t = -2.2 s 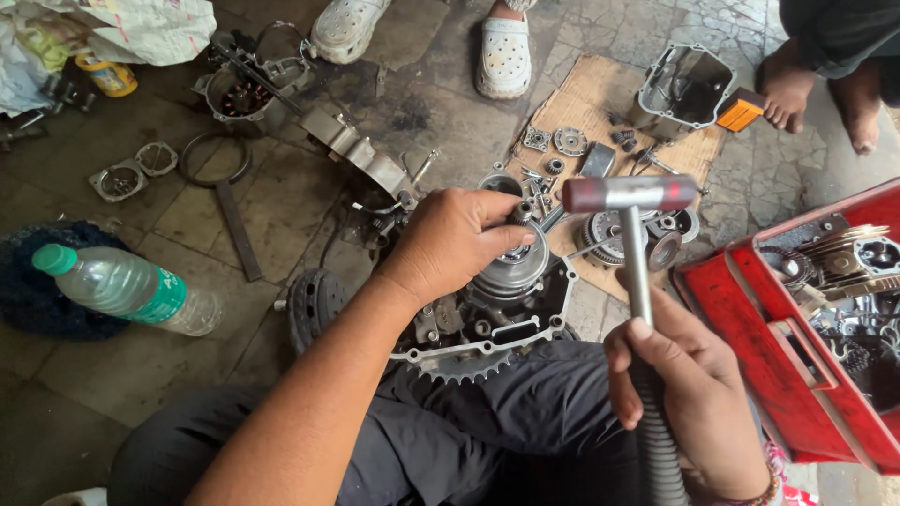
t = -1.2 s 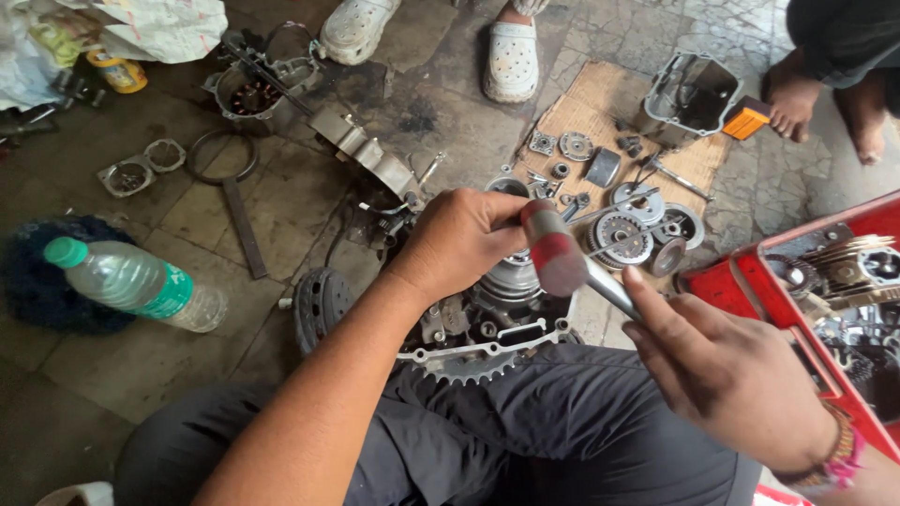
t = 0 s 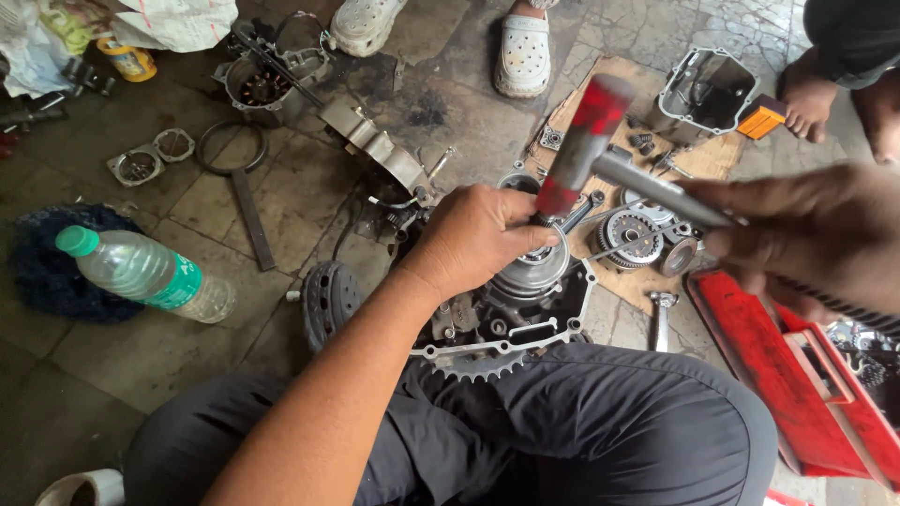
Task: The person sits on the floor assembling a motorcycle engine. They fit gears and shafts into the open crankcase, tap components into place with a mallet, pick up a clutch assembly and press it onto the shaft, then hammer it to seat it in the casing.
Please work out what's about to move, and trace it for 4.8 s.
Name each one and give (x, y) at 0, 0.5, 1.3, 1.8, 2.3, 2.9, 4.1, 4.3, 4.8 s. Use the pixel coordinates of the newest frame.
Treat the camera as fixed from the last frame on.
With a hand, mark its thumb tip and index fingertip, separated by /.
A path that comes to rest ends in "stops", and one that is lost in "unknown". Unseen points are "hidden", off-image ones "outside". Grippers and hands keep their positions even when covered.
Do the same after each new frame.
red-tipped mallet with ribbed grip: (689, 207) (679, 270) (681, 229) (693, 222) (686, 302) (660, 323) (660, 273) (654, 278) (656, 289)
left hand: (552, 237)/(550, 215) (553, 239)/(553, 219) (552, 236)/(554, 213) (551, 236)/(551, 216) (553, 241)/(552, 219) (551, 242)/(544, 225) (504, 273)/(497, 170) (499, 286)/(487, 179) (505, 294)/(485, 226)
right hand: (723, 231)/(703, 187) (710, 306)/(688, 229) (728, 267)/(698, 218) (717, 261)/(693, 222) (713, 365)/(707, 297) (672, 380)/(665, 303) (672, 308)/(662, 250) (657, 311)/(650, 256) (664, 314)/(650, 267)

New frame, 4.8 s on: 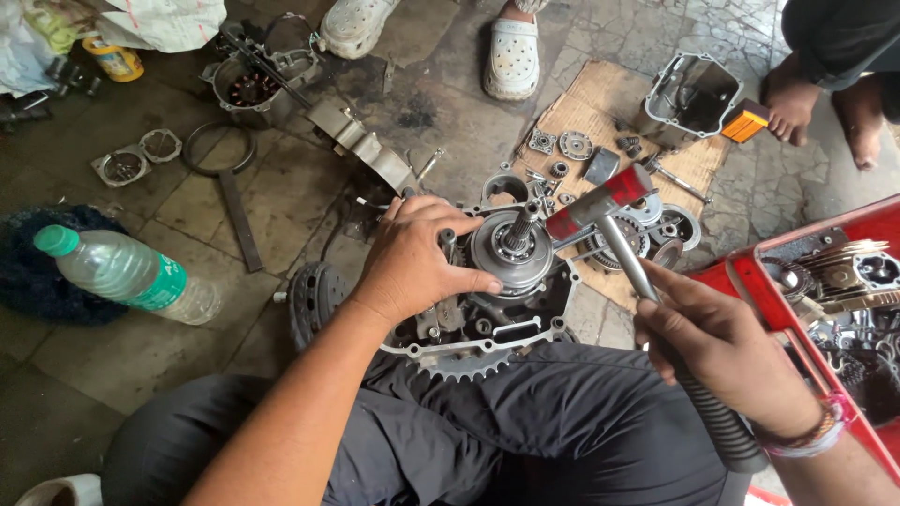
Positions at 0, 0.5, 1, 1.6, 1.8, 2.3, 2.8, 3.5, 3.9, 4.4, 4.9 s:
red-tipped mallet with ribbed grip: (643, 285) (643, 273) (639, 275) (692, 281) (693, 283) (606, 292) (608, 290) (672, 180) (681, 154) (694, 236) (614, 273)
left hand: (493, 292)/(474, 224) (498, 290)/(477, 226) (500, 288)/(480, 226) (547, 243)/(504, 186) (538, 231)/(510, 198) (534, 252)/(513, 206) (526, 240)/(511, 203) (536, 229)/(510, 209) (536, 229)/(510, 205) (535, 227)/(510, 206) (535, 242)/(515, 207)
right hand: (651, 310)/(637, 264) (670, 287)/(620, 259) (665, 287)/(621, 265) (715, 304)/(673, 264) (702, 327)/(683, 262) (629, 352)/(621, 282) (626, 348)/(622, 271) (703, 189)/(662, 178) (697, 202)/(654, 174) (693, 271)/(680, 213) (641, 327)/(627, 259)

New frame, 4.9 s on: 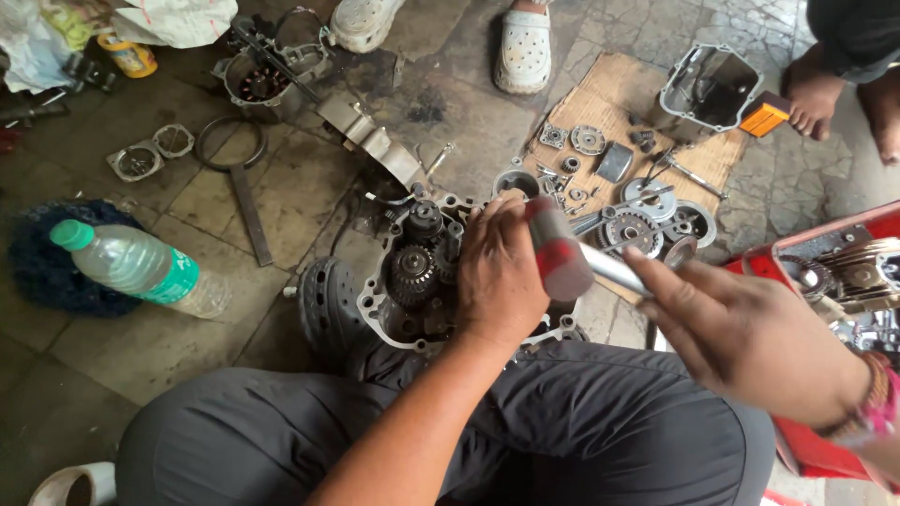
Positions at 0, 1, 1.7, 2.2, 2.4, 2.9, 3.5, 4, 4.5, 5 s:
red-tipped mallet with ribbed grip: (626, 275) (667, 201) (665, 207) (677, 189) (671, 220) (649, 343) (563, 334) (546, 329) (538, 339) (591, 352)
open engine crankcase with gears and crankshaft: (474, 275) (474, 275) (474, 275) (474, 275) (474, 275) (474, 275) (459, 278) (453, 275) (450, 276) (453, 268)
left hand: (546, 244)/(526, 208) (548, 228)/(522, 207) (544, 231)/(518, 208) (545, 231)/(519, 209) (543, 231)/(518, 210) (353, 339)/(298, 316) (341, 272)/(372, 258) (338, 247)/(370, 243) (336, 239)/(368, 238) (452, 286)/(417, 229)
right hand: (654, 331)/(639, 262) (699, 210)/(668, 193) (692, 235)/(658, 198) (692, 222)/(660, 201) (695, 251)/(670, 243) (632, 334)/(636, 318) (555, 305)/(538, 298) (547, 303)/(534, 296) (545, 310)/(530, 303) (587, 339)/(568, 327)

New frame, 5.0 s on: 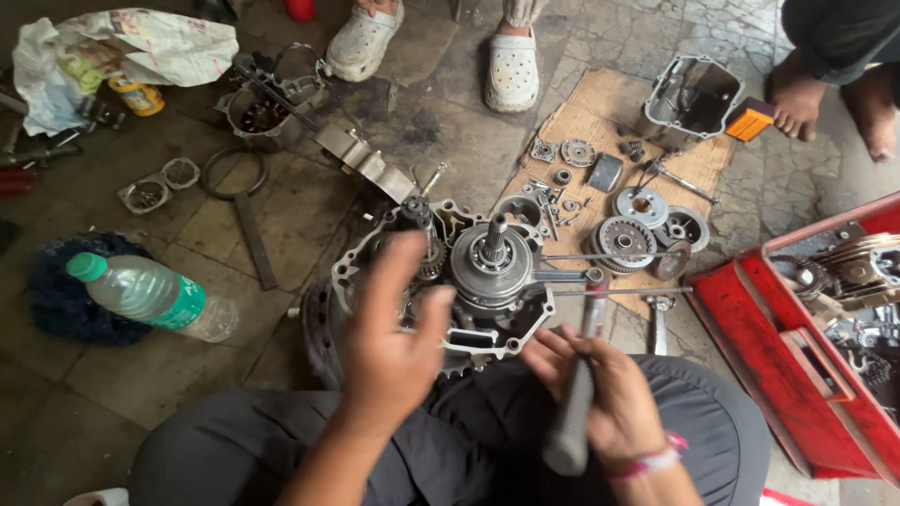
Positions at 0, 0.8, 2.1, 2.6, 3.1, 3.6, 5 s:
red-tipped mallet with ribbed grip: (585, 351) (641, 360) (580, 296) (575, 314) (589, 300) (624, 152) (594, 163)
left hand: (439, 290)/(403, 238) (511, 242)/(488, 215) (509, 249)/(493, 212) (509, 254)/(495, 211) (503, 244)/(494, 211) (517, 240)/(492, 214) (516, 244)/(488, 215)
right hand: (580, 339)/(562, 328) (641, 356)/(617, 353) (580, 330)/(577, 274) (574, 333)/(574, 254) (582, 321)/(579, 249) (648, 183)/(639, 182) (611, 182)/(583, 150)

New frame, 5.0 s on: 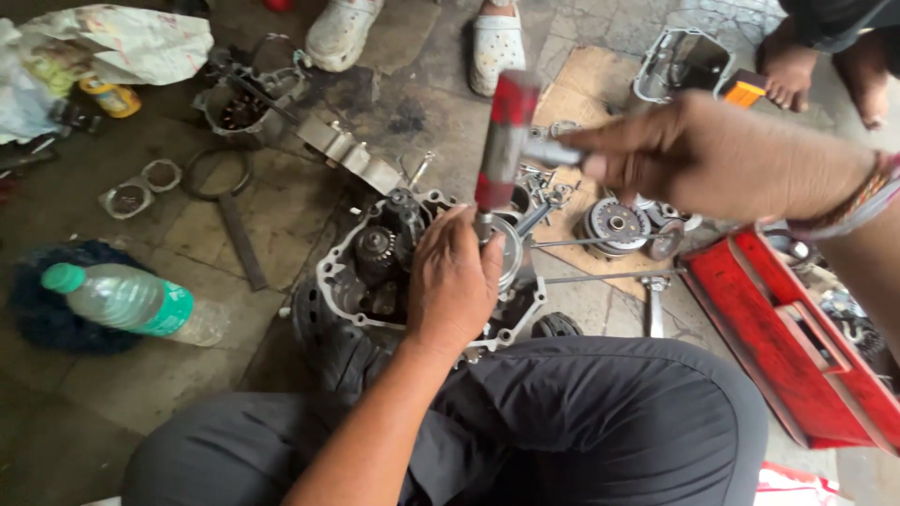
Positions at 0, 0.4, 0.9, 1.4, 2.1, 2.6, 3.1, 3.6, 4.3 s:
red-tipped mallet with ribbed grip: (574, 153) (574, 126) (595, 122) (559, 240) (582, 208) (585, 114) (572, 125) (563, 157) (585, 106)
right hand: (592, 173)/(562, 140) (592, 180)/(562, 146) (608, 173)/(576, 124) (602, 269)/(550, 218) (602, 240)/(570, 179) (599, 144)/(563, 107) (591, 157)/(560, 127) (600, 172)/(561, 136) (594, 159)/(574, 149)

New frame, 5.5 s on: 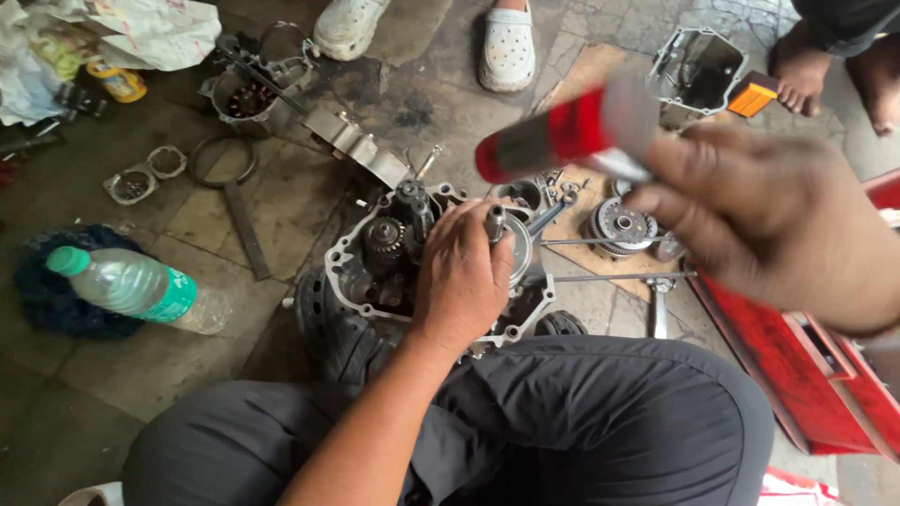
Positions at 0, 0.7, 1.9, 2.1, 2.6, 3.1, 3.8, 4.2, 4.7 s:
red-tipped mallet with ribbed grip: (636, 171) (595, 222) (630, 217) (610, 214) (612, 148) (549, 61) (569, 63) (579, 163) (642, 193)
right hand: (643, 216)/(616, 145) (619, 252)/(591, 190) (628, 253)/(618, 203) (630, 233)/(614, 182) (630, 192)/(592, 135) (569, 129)/(545, 93) (591, 128)/(549, 89) (613, 175)/(566, 135) (658, 193)/(620, 178)

